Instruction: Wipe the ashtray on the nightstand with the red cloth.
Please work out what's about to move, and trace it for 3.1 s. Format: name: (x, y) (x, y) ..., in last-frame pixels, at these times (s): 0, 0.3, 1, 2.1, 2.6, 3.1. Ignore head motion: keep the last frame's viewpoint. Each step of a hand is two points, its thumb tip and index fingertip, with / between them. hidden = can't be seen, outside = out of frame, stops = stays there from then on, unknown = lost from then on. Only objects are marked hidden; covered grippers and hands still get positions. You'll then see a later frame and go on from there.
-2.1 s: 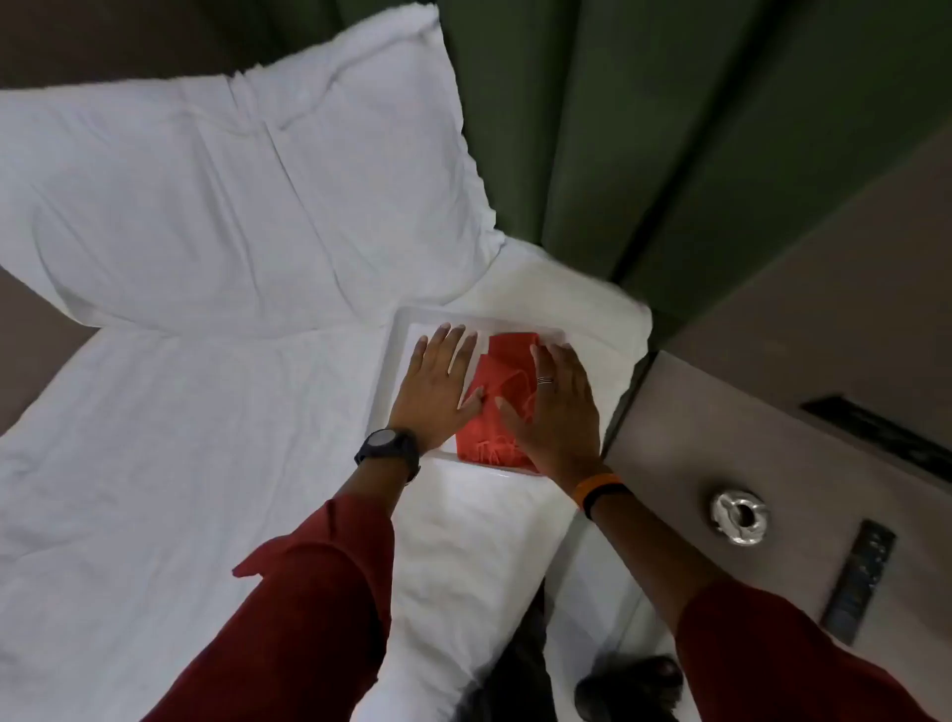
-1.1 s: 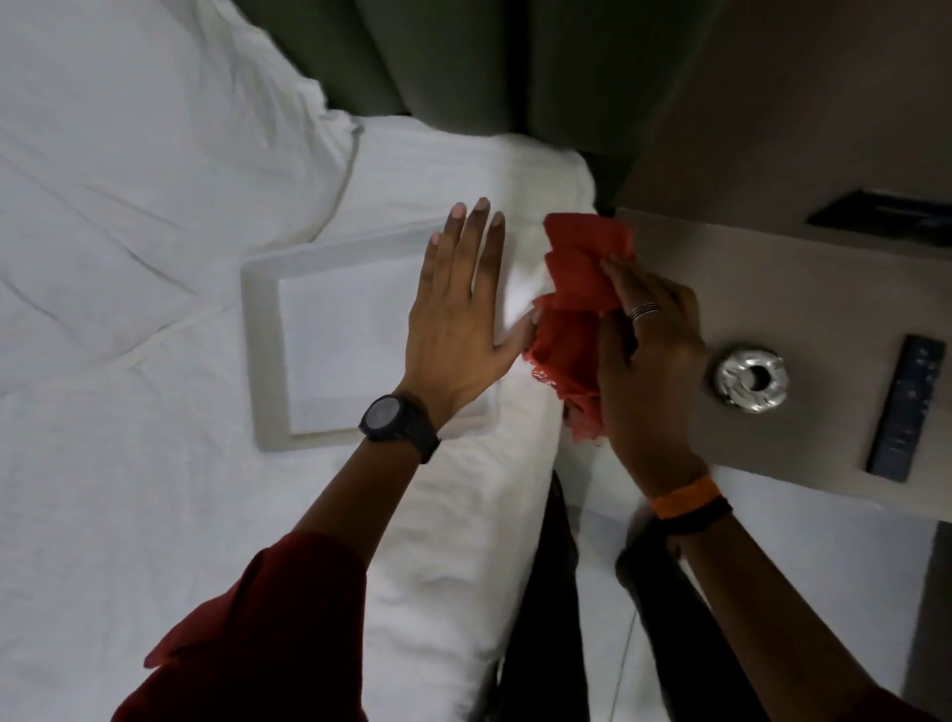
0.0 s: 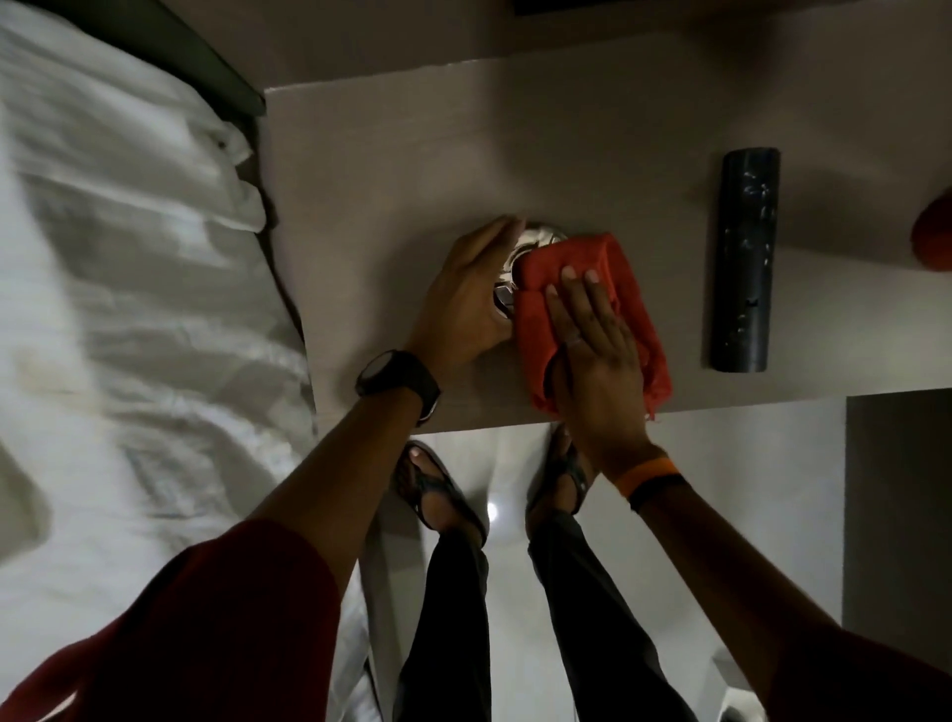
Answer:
red cloth: (586, 316) (585, 334) (589, 312) (580, 306) (574, 359) (590, 344)
round metal ashtray: (533, 268) (532, 272) (525, 301) (521, 311) (530, 297) (532, 303)
left hand: (527, 305)/(509, 228) (525, 306)/(511, 226) (519, 371)/(486, 296) (528, 358)/(499, 268) (524, 341)/(497, 275) (527, 339)/(513, 253)
right hand: (547, 336)/(556, 275) (547, 347)/(558, 294) (581, 306)/(569, 256) (571, 298)/(547, 256) (534, 376)/(547, 322) (541, 382)/(549, 334)

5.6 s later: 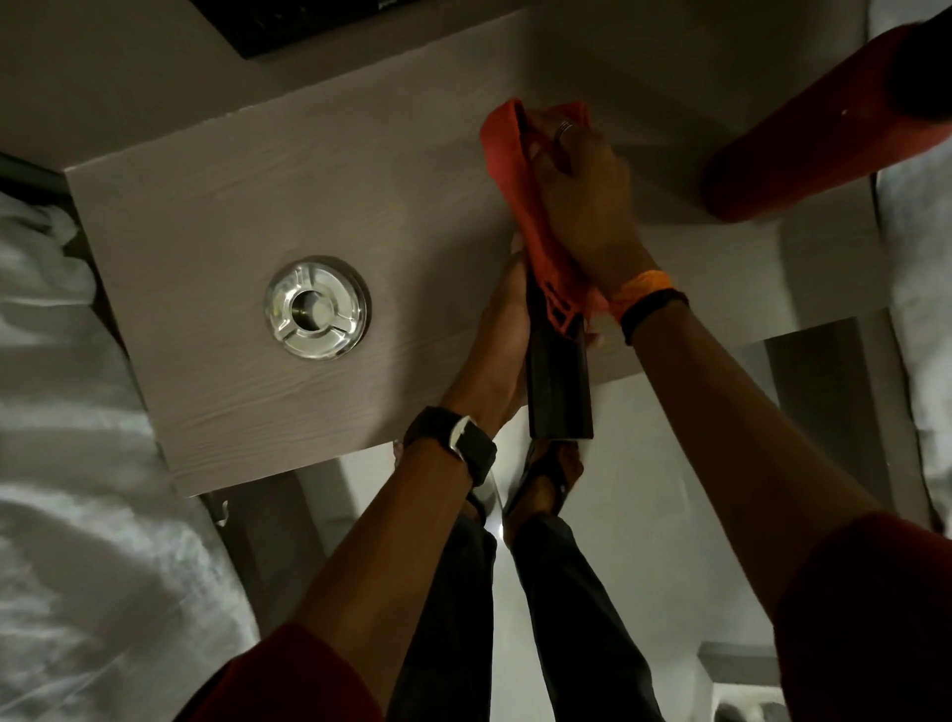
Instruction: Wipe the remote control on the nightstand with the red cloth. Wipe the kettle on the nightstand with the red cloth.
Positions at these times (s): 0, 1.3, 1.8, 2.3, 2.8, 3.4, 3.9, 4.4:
red cloth: (535, 201) (652, 371) (751, 237) (869, 79) (812, 126) (831, 110) (807, 112) (833, 81)
black remote control: (556, 305) (498, 263) (500, 277) stops
red bottle with black lid (kettle): (833, 127) (833, 127) (833, 127) (683, 82) (699, 64) (721, 42) (676, 71) (732, 43)
left hand: (516, 252)/(558, 270) (532, 228)/(470, 233) (732, 146)/(648, 83) outside outside outside outside outside
right hand: (542, 152)/(533, 126) (700, 348)/(674, 322) unknown

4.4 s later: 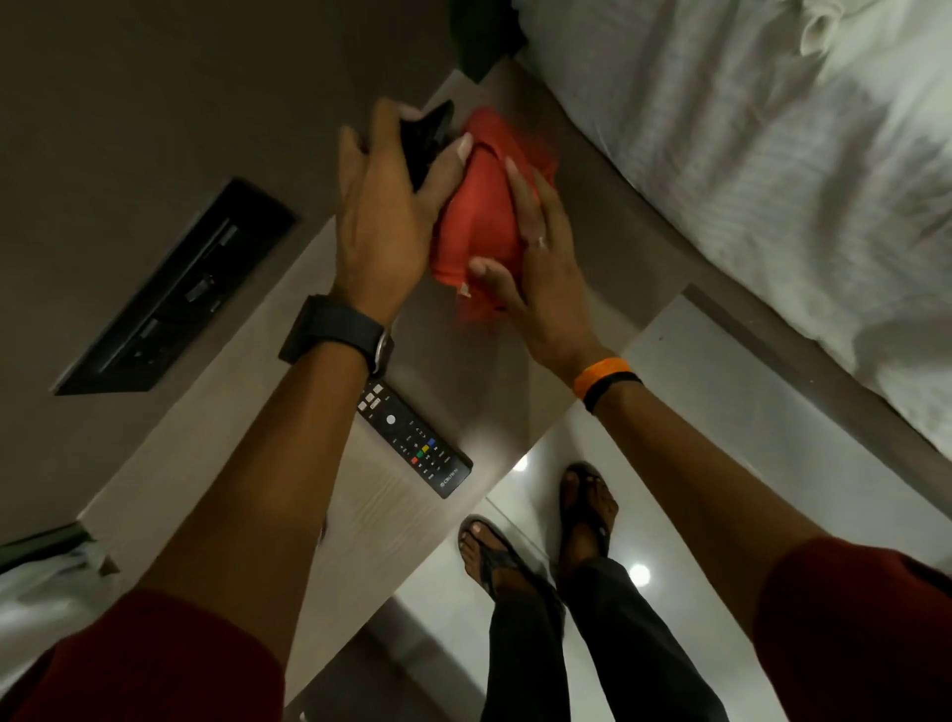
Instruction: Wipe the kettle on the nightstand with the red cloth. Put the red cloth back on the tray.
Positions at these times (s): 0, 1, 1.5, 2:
red cloth: (488, 208) (603, 367) outside outside
red bottle with black lid (kettle): (454, 179) (516, 221) (516, 221) hidden
left hand: (460, 141)/(419, 126) (522, 433)/(481, 380) outside/(151, 684) outside
right hand: (478, 258)/(520, 180) (604, 427)/(589, 376) (248, 714)/(224, 672) outside

